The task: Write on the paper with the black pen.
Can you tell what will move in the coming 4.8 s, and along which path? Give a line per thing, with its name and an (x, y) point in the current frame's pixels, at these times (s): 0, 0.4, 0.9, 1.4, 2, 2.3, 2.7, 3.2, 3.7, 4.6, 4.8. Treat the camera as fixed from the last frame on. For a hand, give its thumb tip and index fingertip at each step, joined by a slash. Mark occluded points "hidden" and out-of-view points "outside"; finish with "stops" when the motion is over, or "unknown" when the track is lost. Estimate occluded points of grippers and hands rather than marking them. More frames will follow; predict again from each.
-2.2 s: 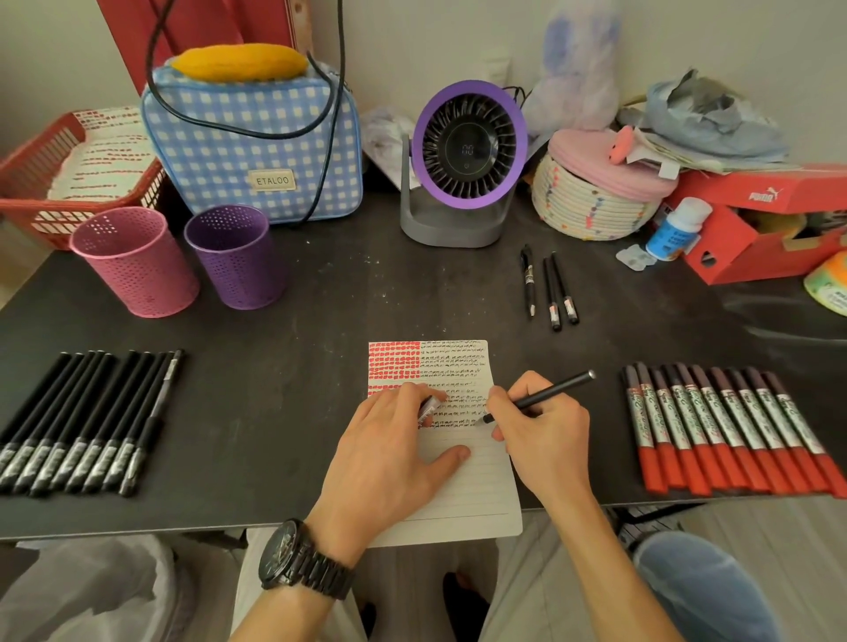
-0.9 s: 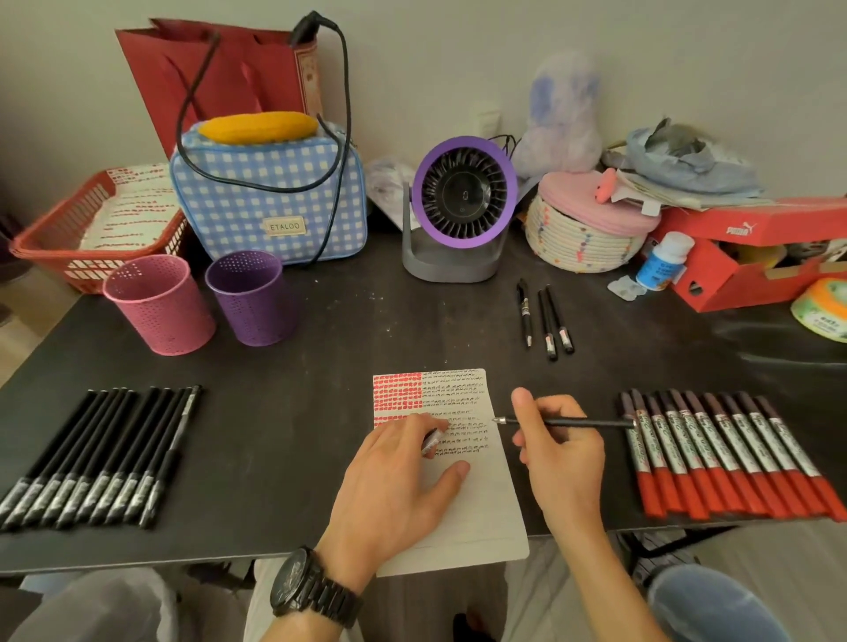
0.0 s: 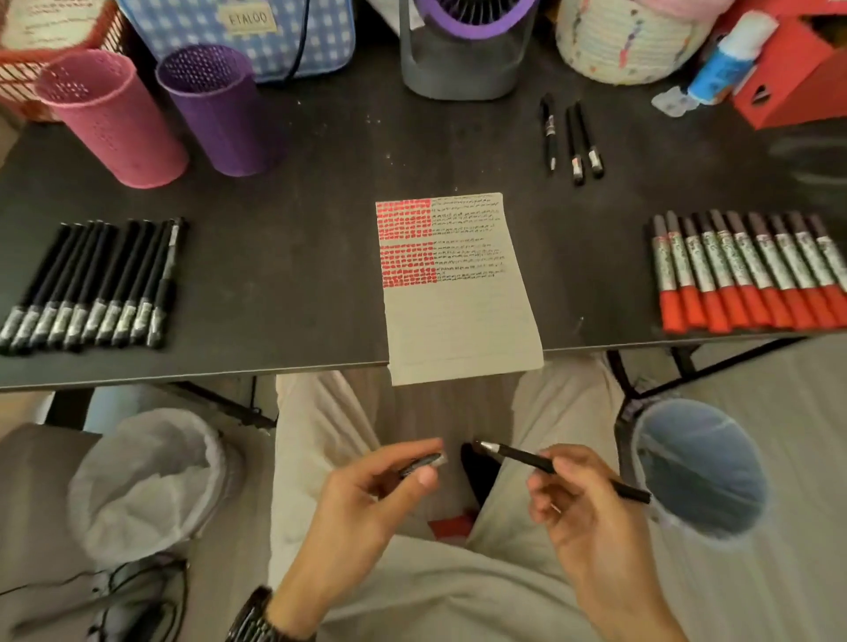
black capped pen: (562, 470) (539, 474) (495, 467) (116, 223) (6, 274) (4, 271) outside hidden hidden hidden hidden
black retractable pen: (548, 134) (548, 134) (548, 134) (548, 134) (548, 134) (548, 134) (548, 134) (548, 134) (556, 122) (541, 256) (543, 262)
left hand: (437, 469)/(439, 442) (442, 464)/(441, 447) (446, 478)/(452, 456) (106, 321)/(104, 294) outside outside (177, 246)/(171, 228) (512, 177)/(515, 162) (548, 151)/(528, 151) (487, 275)/(472, 216) (498, 288)/(473, 221)
right hand: (551, 470)/(538, 467) (527, 466)/(518, 475) (479, 463)/(468, 462) (299, 368)/(306, 293) (237, 318)/(253, 249) (237, 320)/(252, 251) (290, 271)/(286, 224) (527, 281)/(526, 270) (523, 264)/(531, 221) (631, 215)/(591, 253) (647, 187)/(534, 230)

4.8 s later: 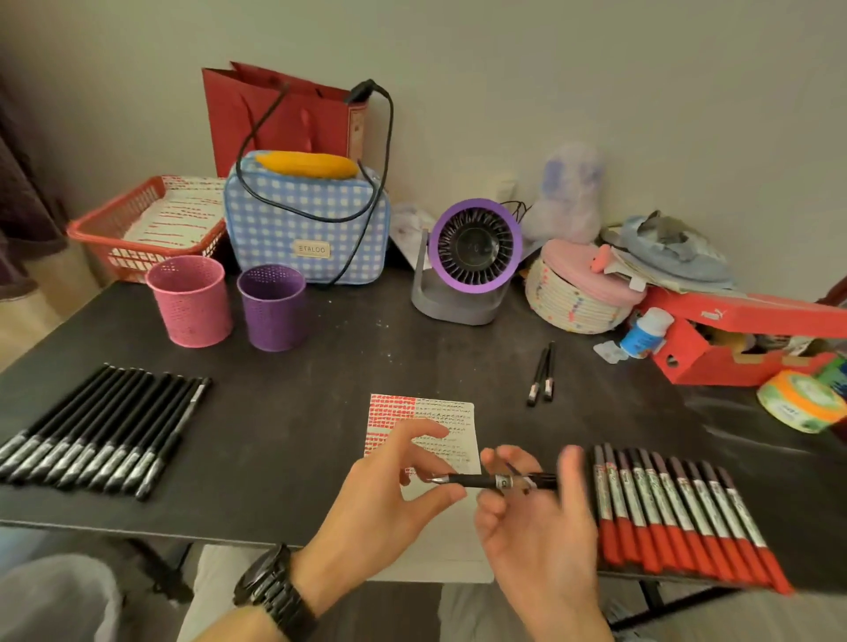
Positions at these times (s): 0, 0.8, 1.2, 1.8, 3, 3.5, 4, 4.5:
black retractable pen: (495, 482) (526, 448) (518, 447) (519, 448) (578, 521) (522, 507) (515, 503) (516, 520)
left hand: (459, 495)/(445, 438) (473, 486)/(457, 454) (471, 486)/(455, 451) (471, 485)/(456, 451) (484, 471)/(485, 459) (471, 499)/(483, 477) (474, 488)/(481, 468) (473, 495)/(485, 468)
right hand: (567, 445)/(491, 452) (481, 441)/(492, 467) (476, 446)/(485, 472) (480, 447)/(488, 472) (549, 490)/(534, 509) (622, 508)/(519, 486) (588, 503)/(537, 488) (593, 566)/(557, 539)

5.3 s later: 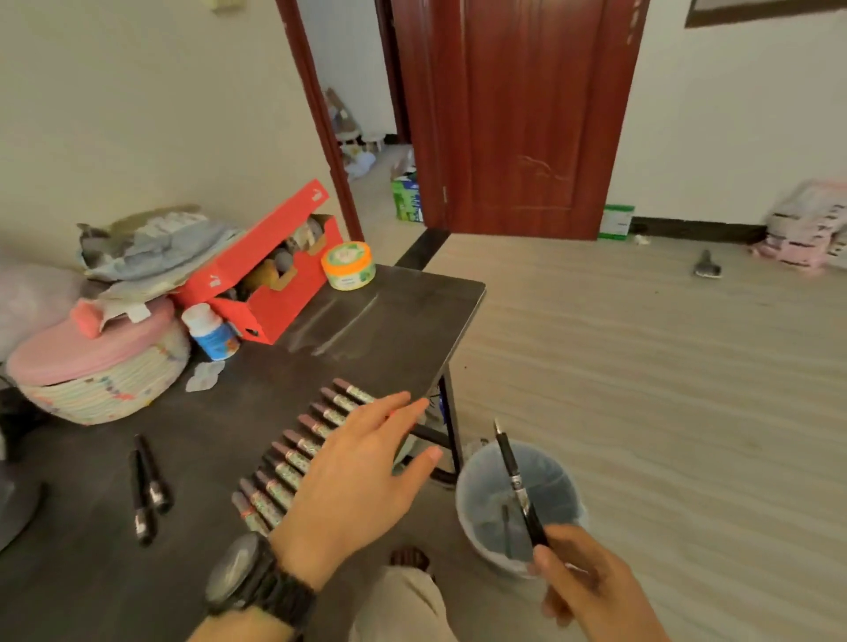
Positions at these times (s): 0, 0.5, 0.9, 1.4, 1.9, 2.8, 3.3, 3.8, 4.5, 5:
black retractable pen: (520, 490) (516, 513) (503, 505) (487, 506) hidden hidden hidden hidden hidden hidden
black capped pen: (139, 496) (139, 496) (139, 496) (139, 496) (139, 496) (122, 498) outside (156, 615) outside outside
black capped pen: (152, 474) (152, 474) (152, 474) (152, 474) (152, 474) (190, 442) (143, 554) stops
left hand: (437, 447)/(427, 391) (437, 357)/(429, 325) (434, 360)/(428, 327) (421, 358)/(417, 338) (111, 614)/(113, 559) outside outside outside outside outside
right hand: (530, 559)/(527, 547) (522, 535)/(524, 546) (502, 535)/(514, 544) (508, 523)/(505, 524) (372, 491)/(358, 481) (134, 514)/(156, 496) outside (138, 599)/(137, 633) outside outside

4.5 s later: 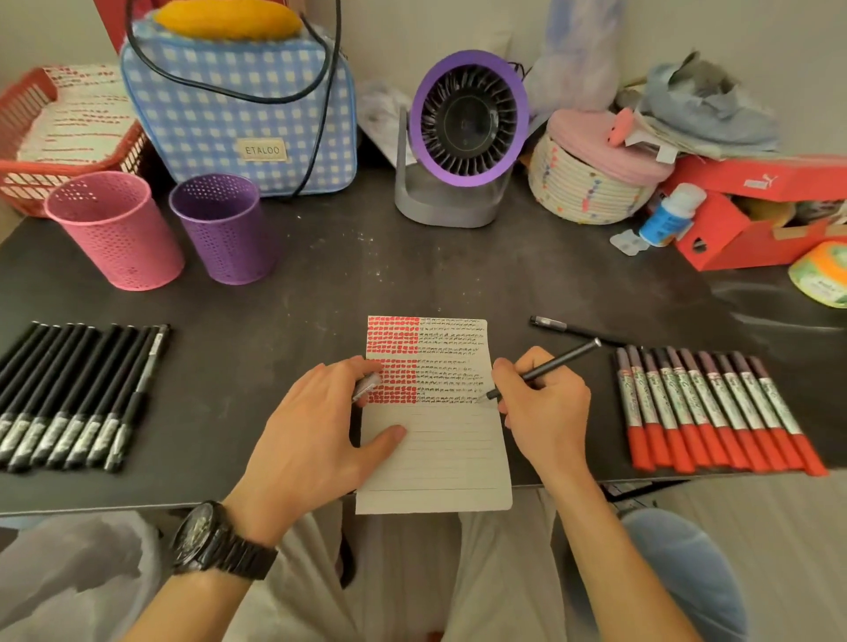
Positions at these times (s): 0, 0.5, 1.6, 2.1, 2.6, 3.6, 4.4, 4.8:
black capped pen: (540, 371) (539, 373) (536, 399) (502, 409) (325, 340) (166, 376) (168, 392) (168, 392)
black capped pen: (576, 331) (576, 331) (576, 331) (576, 331) (576, 331) (454, 322) (495, 386) (592, 377)
left hand: (405, 427)/(381, 366) (405, 426)/(378, 365) (377, 395)/(390, 380) (396, 412)/(410, 380) (286, 386)/(278, 371) (165, 434)/(156, 410) (446, 396)/(466, 367) (389, 371)/(386, 402)
right hand: (503, 362)/(511, 393) (500, 364)/(507, 391) (500, 376)/(492, 388) (477, 399)/(467, 406) (490, 376)/(499, 354) (443, 329)/(431, 299) (487, 377)/(458, 372) (553, 346)/(544, 365)

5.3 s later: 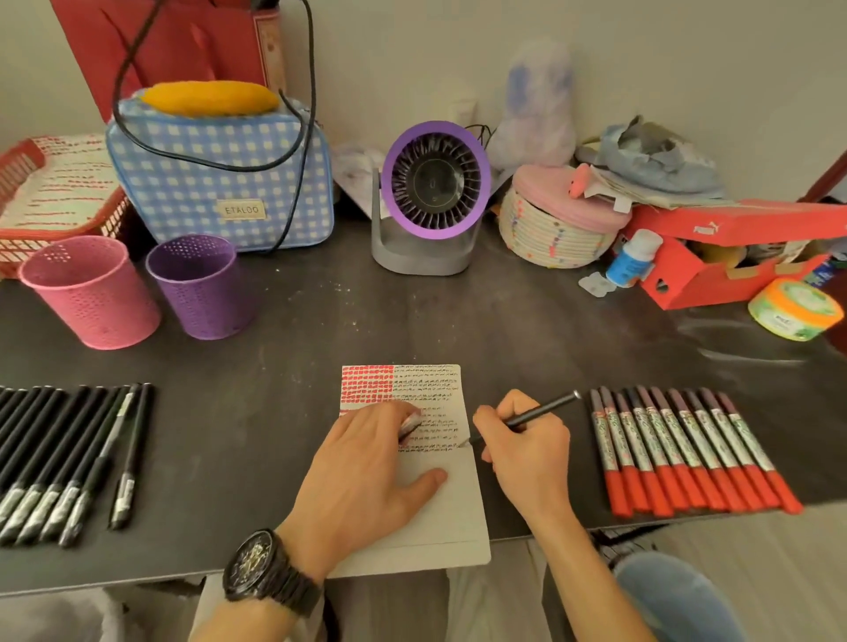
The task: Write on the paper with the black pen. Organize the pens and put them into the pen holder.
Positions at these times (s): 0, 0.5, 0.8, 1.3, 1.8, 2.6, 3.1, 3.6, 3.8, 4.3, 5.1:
black capped pen: (523, 418) (517, 420) (517, 420) (520, 420) (565, 419) (600, 451) (546, 455) (456, 452) (354, 448) (120, 451) hidden
bunch of black pens: (19, 450) (19, 450) (19, 450) (19, 450) (19, 450) (19, 450) (19, 450) (19, 450) (19, 450) (19, 450) (1, 472)
left hand: (445, 474)/(419, 421) (444, 475)/(416, 423) (445, 475)/(417, 422) (448, 475)/(419, 424) (433, 428)/(414, 436) (427, 402)/(438, 368) (450, 445)/(472, 413) (392, 478)/(401, 397) (221, 488)/(202, 384) outside (36, 432)/outside
right hand: (483, 411)/(496, 441) (477, 414)/(489, 442) (478, 415)/(492, 442) (481, 415)/(495, 443) (524, 377)/(517, 413) (561, 437)/(529, 420) (522, 437)/(499, 435) (442, 417)/(415, 427) (354, 398)/(343, 452) (132, 408)/(178, 439) (16, 465)/(138, 424)

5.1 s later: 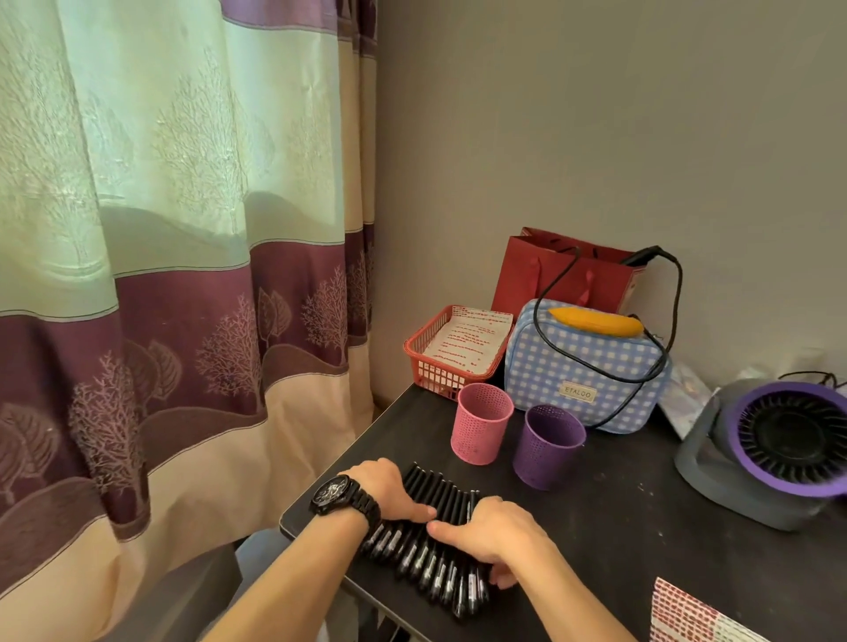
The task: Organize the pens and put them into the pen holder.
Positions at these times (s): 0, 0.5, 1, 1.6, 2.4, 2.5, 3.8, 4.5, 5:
bunch of black pens: (401, 519) (421, 519) (436, 502) (515, 506) (508, 508) (510, 510) (449, 363) (467, 361) (478, 371)
bunch of black pens: (454, 549) (461, 550) (530, 554) (591, 525) (609, 538) (605, 534) (530, 370) (524, 373) (500, 392)
left hand: (437, 506)/(386, 482) (433, 514)/(415, 509) (455, 494)/(443, 499) (540, 508)/(539, 489) (529, 497)/(526, 508) (531, 500)/(525, 506) (446, 338)/(470, 352) (469, 339)/(480, 347) (497, 353)/(496, 344)
right hand: (428, 526)/(480, 532) (429, 541)/(458, 522) (513, 521)/(508, 535) (542, 501)/(554, 511) (584, 507)/(582, 507) (572, 507)/(573, 510) (529, 338)/(521, 343) (523, 348)/(523, 346) (505, 348)/(500, 348)

